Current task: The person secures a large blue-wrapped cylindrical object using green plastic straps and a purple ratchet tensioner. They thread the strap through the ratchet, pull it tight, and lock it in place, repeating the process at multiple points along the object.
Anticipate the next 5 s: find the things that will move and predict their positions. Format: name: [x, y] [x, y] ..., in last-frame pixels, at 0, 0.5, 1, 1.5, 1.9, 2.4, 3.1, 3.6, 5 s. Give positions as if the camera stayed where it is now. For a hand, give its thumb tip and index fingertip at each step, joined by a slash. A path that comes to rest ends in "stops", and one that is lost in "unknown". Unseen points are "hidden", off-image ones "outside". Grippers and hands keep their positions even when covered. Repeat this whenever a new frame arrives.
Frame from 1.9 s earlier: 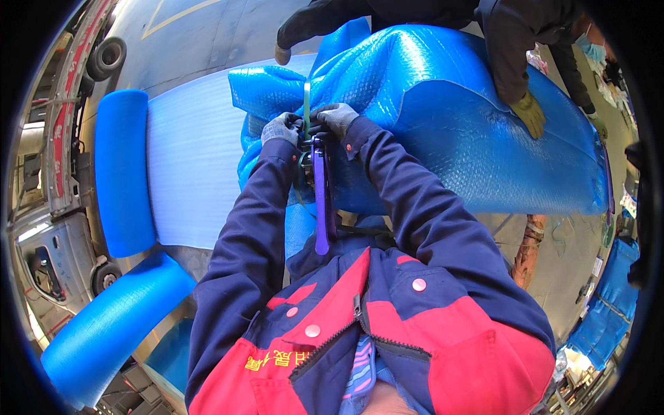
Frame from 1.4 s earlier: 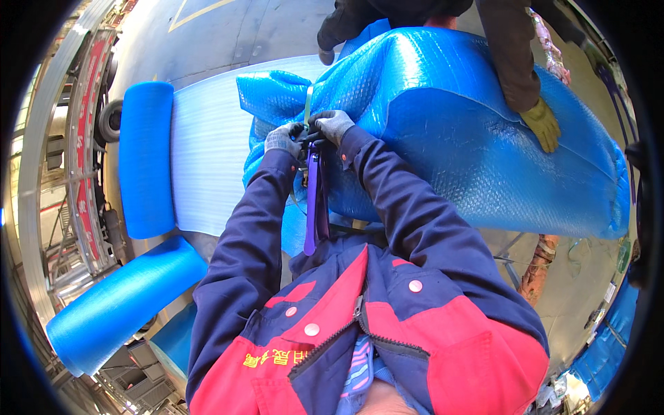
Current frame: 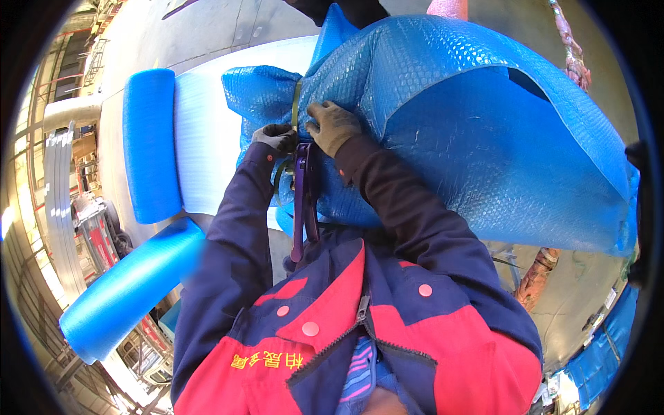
purple ratchet tensioner: [302, 182] [306, 176] [298, 188] [302, 181] [301, 182] [276, 193] [302, 167] [305, 208] [314, 164]
green plastic strap: [295, 120] [298, 110] [285, 174] [285, 174] [297, 146] [294, 130] [283, 183] stops
left hand: [295, 131]/[290, 131] [300, 126]/[290, 125] [305, 214]/[304, 204] [271, 192]/[267, 178] [301, 152]/[310, 122] [302, 145]/[304, 128] [340, 207]/[328, 189] [342, 206]/[326, 185] [337, 192]/[334, 180]
right hand: [310, 120]/[311, 109] [313, 116]/[310, 105] [291, 170]/[294, 139] [305, 247]/[294, 243] [297, 243]/[288, 241] [266, 229]/[261, 227] [267, 222]/[263, 219] [258, 210]/[253, 202] [307, 208]/[308, 190]

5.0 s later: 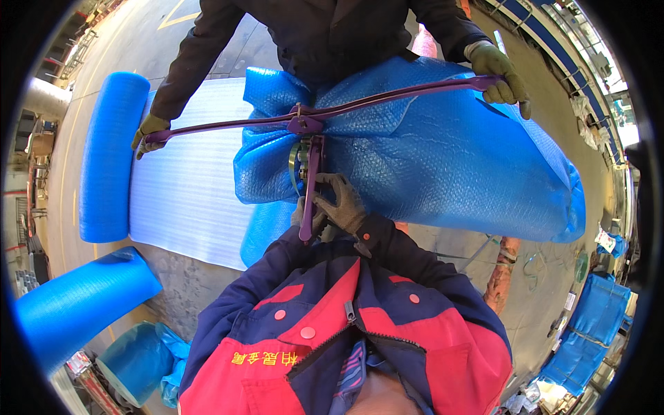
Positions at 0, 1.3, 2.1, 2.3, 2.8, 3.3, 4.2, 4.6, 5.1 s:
purple ratchet tensioner: [312, 168] [315, 171] [331, 172] [329, 170] [327, 171] [323, 172] [315, 165] [325, 159] [323, 162]
left hand: [323, 205]/[317, 197] [331, 209]/[318, 198] [340, 204]/[335, 196] [335, 205]/[333, 198] [326, 205]/[322, 203] [302, 199]/[304, 200] [305, 187]/[305, 183] [325, 186]/[323, 193] [330, 197]/[328, 201]
right hand: [315, 198]/[319, 179] [347, 155]/[340, 134] [317, 190]/[341, 177] [314, 190]/[339, 174] [314, 190]/[340, 177] [313, 191]/[341, 186] [300, 198]/[312, 203] [320, 202]/[322, 201] [316, 204]/[336, 198]

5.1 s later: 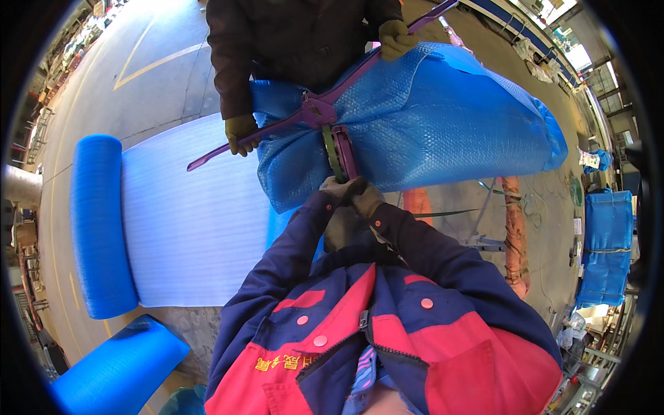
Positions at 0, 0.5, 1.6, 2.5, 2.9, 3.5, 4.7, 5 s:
purple ratchet tensioner: [341, 153] [344, 150] [494, 133] [519, 163] [506, 256] [433, 359] [477, 414] [485, 401]
green plastic strap: [330, 151] [330, 151] [484, 107] [497, 128] [523, 234] hidden [475, 372] [484, 381]
left hand: [360, 180]/[357, 187] [367, 184]/[364, 184] [443, 65]/[439, 50] [424, 73]/[415, 51] [419, 92]/[417, 65] [409, 80]/[408, 56] [435, 383]/[450, 375] [460, 373]/[458, 372]
right hand: [346, 194]/[359, 185] [354, 195]/[365, 185] [469, 155]/[458, 161] [474, 191]/[463, 187] [475, 278]/[469, 267] [413, 367]/[409, 358] [441, 410]/[437, 410] [463, 390]/[455, 391]

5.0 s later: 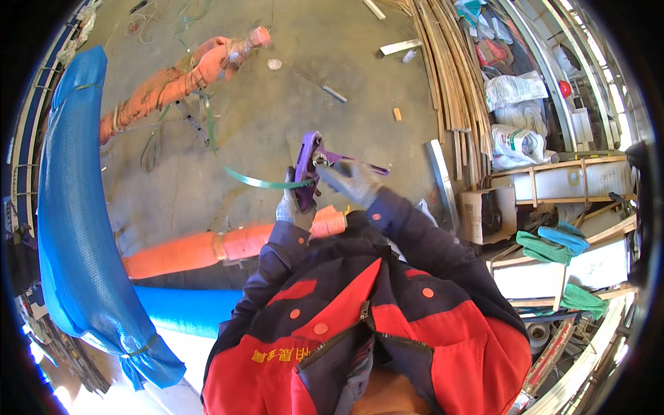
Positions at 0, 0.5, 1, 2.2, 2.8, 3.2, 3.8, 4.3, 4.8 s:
purple ratchet tensioner: [309, 166] [309, 166] [311, 157] [196, 194] [113, 177] [50, 150] stops
green plastic strap: [259, 184] [336, 113] [293, 88] [180, 19] [128, 93] [112, 87] [111, 93] [124, 63] [121, 48]
left hand: [295, 178]/[302, 171] [320, 199]/[296, 187] [335, 182]/[319, 178] [203, 195]/[208, 188] [126, 176]/[134, 174] [54, 146]/[60, 142] [95, 97]/[107, 89] [99, 58]/[109, 59] [119, 56]/[118, 54]
right hand: [324, 171]/[333, 177] [365, 101]/[363, 107] [333, 66]/[329, 74] [166, 31]/[160, 36] [126, 101]/[122, 99] [108, 99]/[108, 95] [98, 104]/[92, 94] [134, 58]/[130, 67] [130, 72]/[131, 80]

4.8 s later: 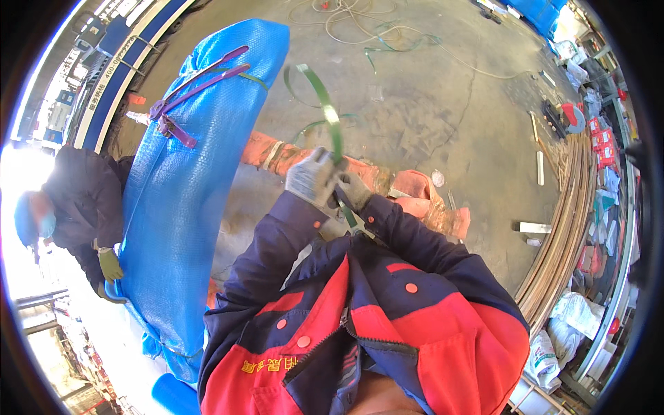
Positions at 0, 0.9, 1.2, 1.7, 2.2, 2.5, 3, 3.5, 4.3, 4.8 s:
green plastic strap: [333, 130] [300, 179] [296, 193] [323, 163] [329, 217] [333, 195] [344, 186] [321, 163] [332, 170] [481, 145]
left hand: [329, 160]/[327, 152] [292, 162]/[303, 157] [298, 164]/[310, 164] [227, 255]/[234, 251] [252, 279]/[243, 262] [301, 213]/[273, 173] [206, 291]/[215, 294] [292, 181]/[293, 169] [306, 198]/[309, 195] [196, 309]/[194, 309]
right hand: [329, 178]/[324, 189] [305, 199]/[299, 199] [300, 224]/[298, 215] [401, 104]/[384, 100] [404, 162]/[406, 164] [371, 127]/[366, 128] [447, 117]/[436, 112] [290, 204]/[288, 202] [342, 208]/[346, 193] [549, 107]/[550, 104]

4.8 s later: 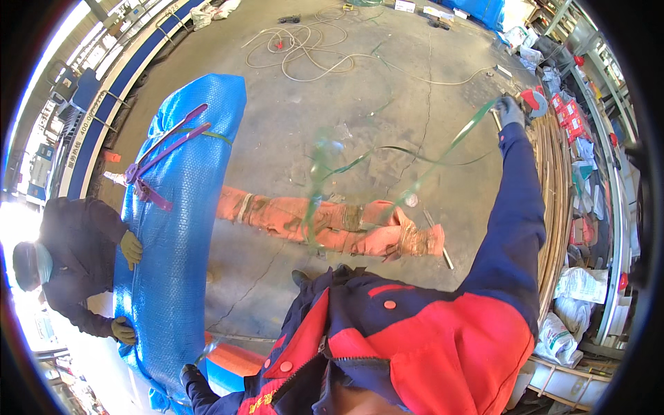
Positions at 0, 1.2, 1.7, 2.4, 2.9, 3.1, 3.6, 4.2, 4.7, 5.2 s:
green plastic strap: [436, 164] [304, 158] [316, 206] [266, 194] [282, 142] [301, 187] [260, 273] [294, 198] [208, 199] [158, 165]
left hand: [196, 361]/[195, 362] [244, 233]/[239, 228] [191, 329]/[189, 328] [227, 208]/[235, 219] [188, 231]/[194, 233] [149, 263]/[157, 264] [185, 314]/[177, 307] [310, 249]/[302, 202] [160, 225]/[153, 210] [172, 274]/[169, 269]
right hand: [503, 104]/[504, 100] [462, 31]/[469, 23] [496, 78]/[504, 79] [309, 178]/[299, 160] [319, 149]/[319, 155] [335, 185]/[337, 178] [422, 62]/[418, 57] [280, 144]/[275, 131] [310, 188]/[298, 177] [425, 24]/[423, 4]

